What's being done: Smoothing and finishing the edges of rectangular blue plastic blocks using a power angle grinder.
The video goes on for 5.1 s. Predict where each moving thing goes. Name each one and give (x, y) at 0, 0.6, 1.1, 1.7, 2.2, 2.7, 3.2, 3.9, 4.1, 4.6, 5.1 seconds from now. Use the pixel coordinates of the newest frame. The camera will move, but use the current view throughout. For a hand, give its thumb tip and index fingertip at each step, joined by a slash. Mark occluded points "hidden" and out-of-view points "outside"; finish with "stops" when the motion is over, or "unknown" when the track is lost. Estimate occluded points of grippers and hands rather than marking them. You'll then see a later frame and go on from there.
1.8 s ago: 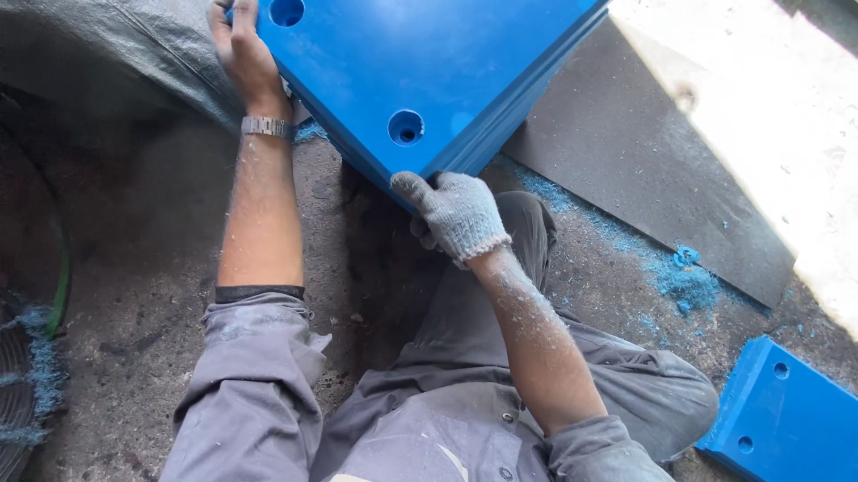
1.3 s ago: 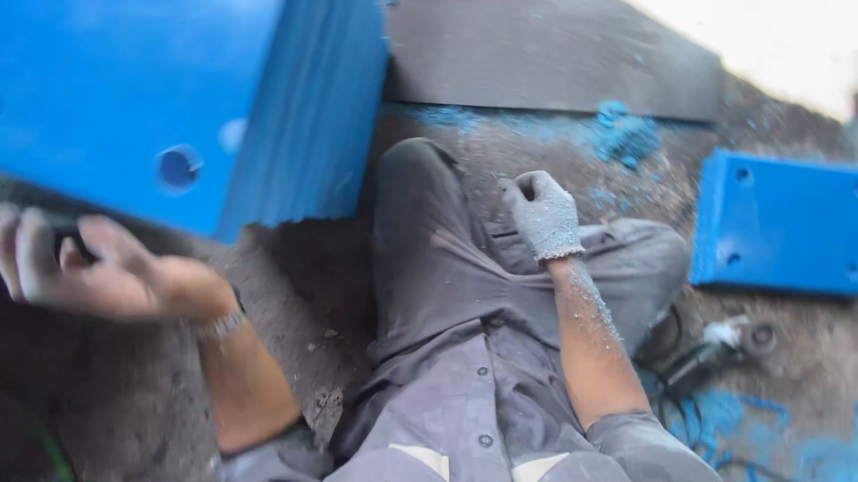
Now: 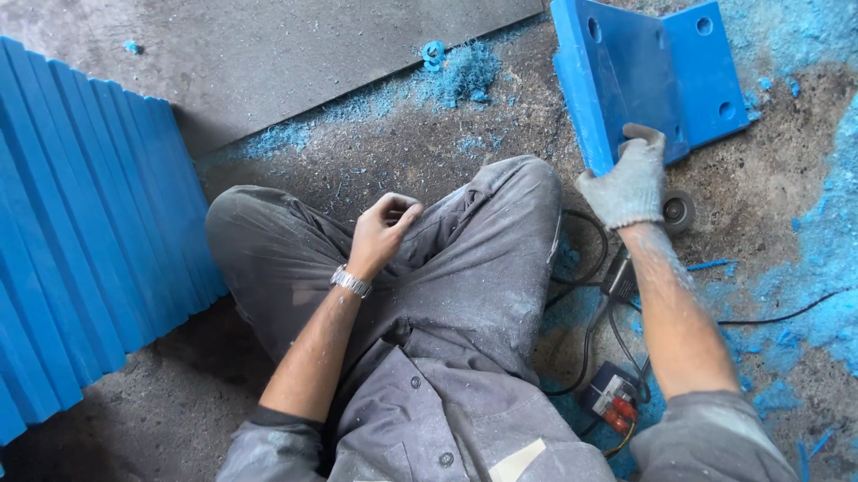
blue plastic block with corner holes: (619, 83) (510, 169) (386, 141) (401, 116) (403, 129) (391, 142) (377, 150) stops
white and teal angle grinder: (638, 248) (638, 248) (638, 248) (638, 248) (656, 220) (642, 221) (562, 205) (512, 188) (511, 188) (439, 203) (488, 203)
left hand: (420, 209)/(414, 207) (421, 137)/(420, 121) (331, 171)/(313, 157) (355, 161)/(305, 137) (335, 165)/(289, 147) (348, 182)/(309, 157) (344, 185)/(312, 159) stops
right hand: (583, 170)/(615, 161) (559, 236)/(569, 209) (499, 153)/(487, 121) (597, 218)/(626, 213) (620, 231)/(671, 236) (644, 237)/(634, 223) (611, 238)/(585, 187) (537, 209)/(546, 166) (535, 210)/(545, 167) (471, 237)/(484, 193) (514, 223)/(525, 185)

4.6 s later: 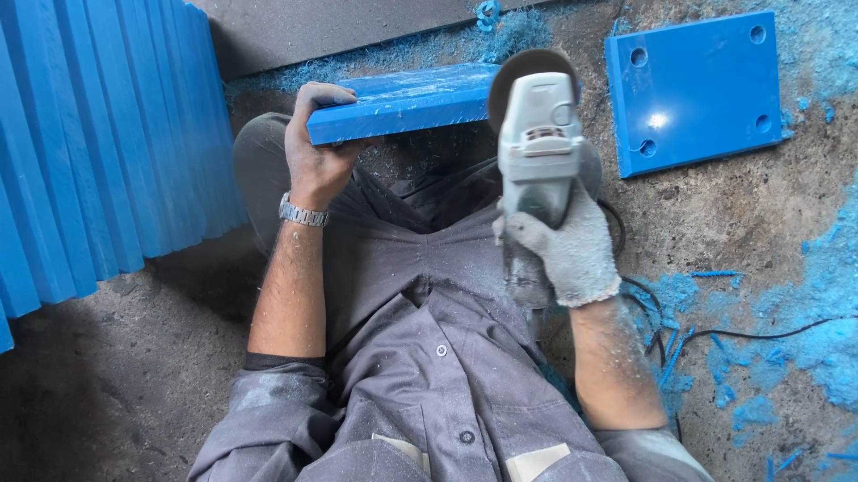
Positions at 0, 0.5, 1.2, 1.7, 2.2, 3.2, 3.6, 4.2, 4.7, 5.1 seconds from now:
blue plastic block with corner holes: (440, 100) (442, 100) (444, 98) (434, 96) (452, 101) (430, 105) (442, 105) (456, 101) (379, 35) (458, 84)
white and teal angle grinder: (538, 171) (600, 181) (619, 184) (564, 184) (376, 213) (400, 232) (264, 266) (686, 220) (692, 223) (669, 214)
left hand: (384, 139)/(350, 103) (383, 139)/(351, 103) (383, 135)/(349, 100) (379, 133)/(343, 100) (374, 131)/(341, 100) (379, 135)/(340, 101) (371, 140)/(345, 107) (382, 128)/(359, 98) (510, 11)/outside (565, 69)/(564, 56)
right hand: (516, 216)/(534, 173) (570, 210)/(579, 172) (584, 214)/(592, 177) (572, 204)/(568, 163) (417, 247)/(436, 201) (454, 241)/(473, 194) (365, 277)/(367, 230) (711, 216)/(676, 196) (718, 237)/(666, 208) (657, 235)/(641, 198)

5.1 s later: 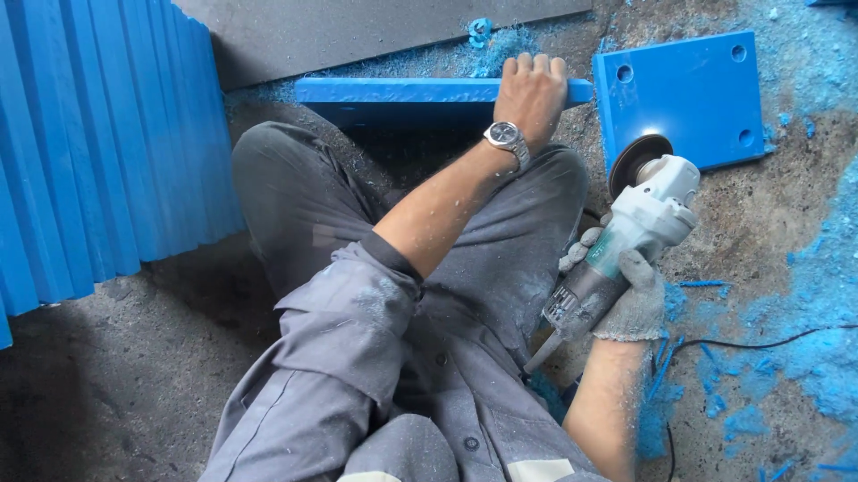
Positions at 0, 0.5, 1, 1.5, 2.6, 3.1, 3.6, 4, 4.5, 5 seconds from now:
blue plastic block with corner holes: (442, 99) (465, 97) (460, 111) (457, 116) (452, 116) (460, 114) (480, 107) (480, 109) (458, 113) (457, 109)
white and teal angle grinder: (626, 238) (625, 231) (640, 189) (636, 162) (619, 166) (409, 179) (431, 175) (406, 179) (400, 190) (667, 154)
left hand: (548, 86)/(546, 74) (382, 107)/(346, 71) (363, 132)/(333, 108) (364, 139)/(340, 113) (363, 143)/(339, 117) (361, 143)/(340, 113) (350, 138)/(332, 108) (349, 138)/(334, 107) (359, 144)/(334, 116) (363, 138)/(335, 113)
right hand: (626, 255)/(614, 217) (616, 237)/(613, 208) (625, 196)/(623, 172) (623, 164)/(620, 148) (596, 163)/(597, 151) (399, 201)/(410, 178) (418, 189)/(428, 169) (378, 201)/(392, 178) (388, 206)/(398, 187) (661, 146)/(641, 148)

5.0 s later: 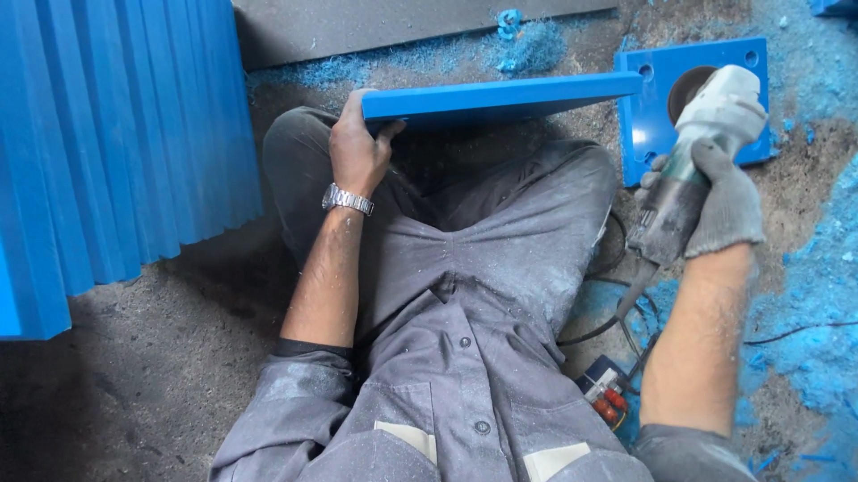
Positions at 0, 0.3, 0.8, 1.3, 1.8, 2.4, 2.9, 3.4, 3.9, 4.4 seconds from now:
blue plastic block with corner holes: (499, 100) (504, 100) (502, 102) (503, 111) (555, 74) (513, 71) (524, 102) (519, 109) (520, 109) (535, 110)
white and teal angle grinder: (697, 158) (565, 184) (450, 176) (705, 173) (687, 258) (684, 257) (677, 215) (689, 200) (680, 191) (505, 191)
left hand: (401, 121)/(377, 93) (400, 122)/(376, 94) (392, 125)/(374, 99) (402, 130)/(385, 103) (504, 59)/(496, 20) (587, 73)/(607, 37) (470, 113)/(440, 79) (454, 136)/(432, 103) stops
right hand: (695, 150)/(671, 152) (574, 194)/(549, 164) (450, 175)/(441, 168) (715, 161)/(681, 158) (707, 261)/(683, 237) (698, 274)/(676, 232) (672, 232)/(662, 190) (678, 217)/(669, 176) (665, 202)/(655, 167) (498, 225)/(515, 185)

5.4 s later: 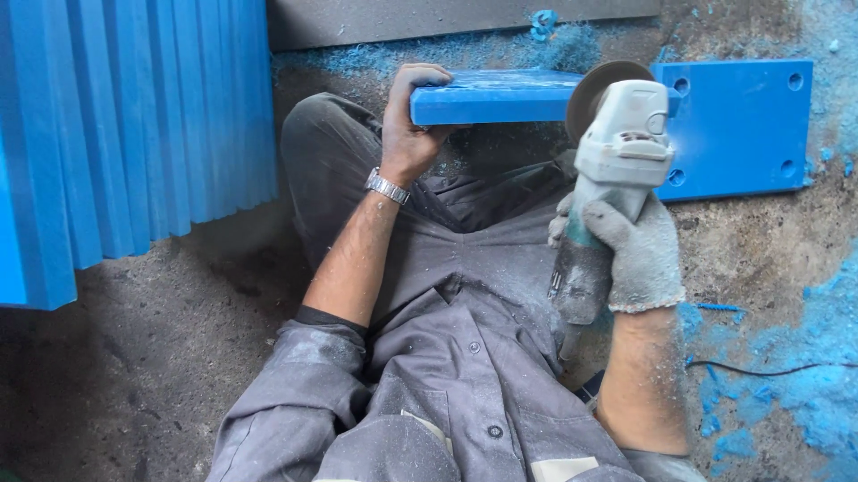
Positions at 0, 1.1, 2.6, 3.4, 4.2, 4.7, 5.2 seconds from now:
blue plastic block with corner holes: (530, 98) (530, 99) (489, 35) (557, 79) (561, 90) (556, 92) (558, 99)
white and teal angle grinder: (610, 187) (563, 212) (722, 273) (672, 239) (482, 178) (581, 179) (728, 186)
left hand: (469, 121)/(441, 78) (471, 127)/(451, 89) (620, 35)/outside (484, 94)/(471, 60) (460, 116)/(435, 80) (463, 120)/(439, 84) (463, 123)/(441, 88)
right hand: (594, 204)/(594, 164) (567, 225)/(570, 181) (757, 261)/(743, 244) (671, 246)/(663, 212) (472, 195)/(475, 170) (571, 187)/(555, 176) (738, 182)/(719, 173)

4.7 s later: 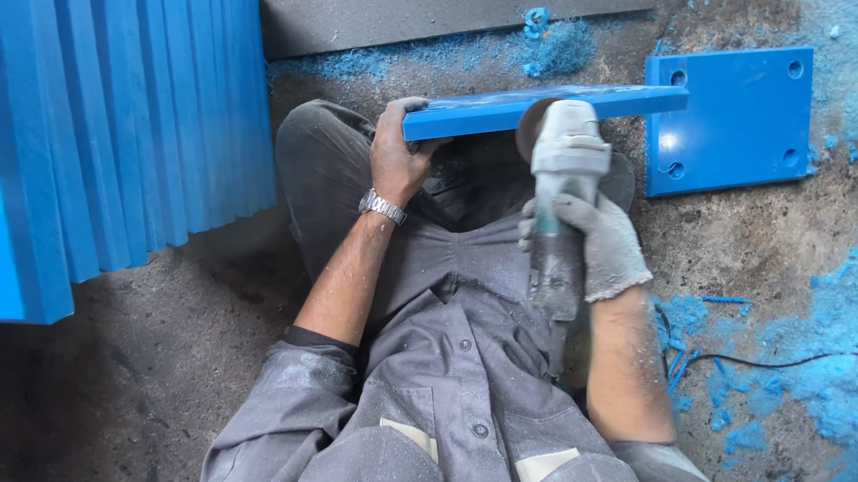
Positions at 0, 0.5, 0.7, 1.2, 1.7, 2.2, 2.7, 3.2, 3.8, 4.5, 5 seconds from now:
blue plastic block with corner holes: (539, 107) (542, 113) (542, 114) (542, 110) (541, 111) (548, 111) (553, 110) (544, 107) (489, 46) (592, 42) (541, 46)
white and teal angle grinder: (563, 198) (721, 197) (695, 185) (502, 192) (706, 171) (547, 207) (537, 202) (737, 214) (697, 267) (692, 247) (684, 250)
left hand: (447, 137)/(421, 103) (448, 140)/(423, 107) (447, 141)/(424, 108) (442, 139)/(418, 108) (448, 138)/(421, 107) (450, 141)/(421, 108) (445, 142)/(423, 108) (451, 128)/(437, 98) (603, 59)/(619, 8) (541, 31)/outside (624, 77)/(705, 49)
right hand: (551, 208)/(538, 194) (729, 194)/(712, 183) (694, 190)/(680, 172) (498, 217)/(507, 185) (694, 176)/(669, 163) (552, 213)/(547, 183) (526, 205)/(518, 194) (754, 203)/(731, 198) (721, 254)/(702, 233) (708, 254)/(679, 227) (702, 262)/(678, 230)

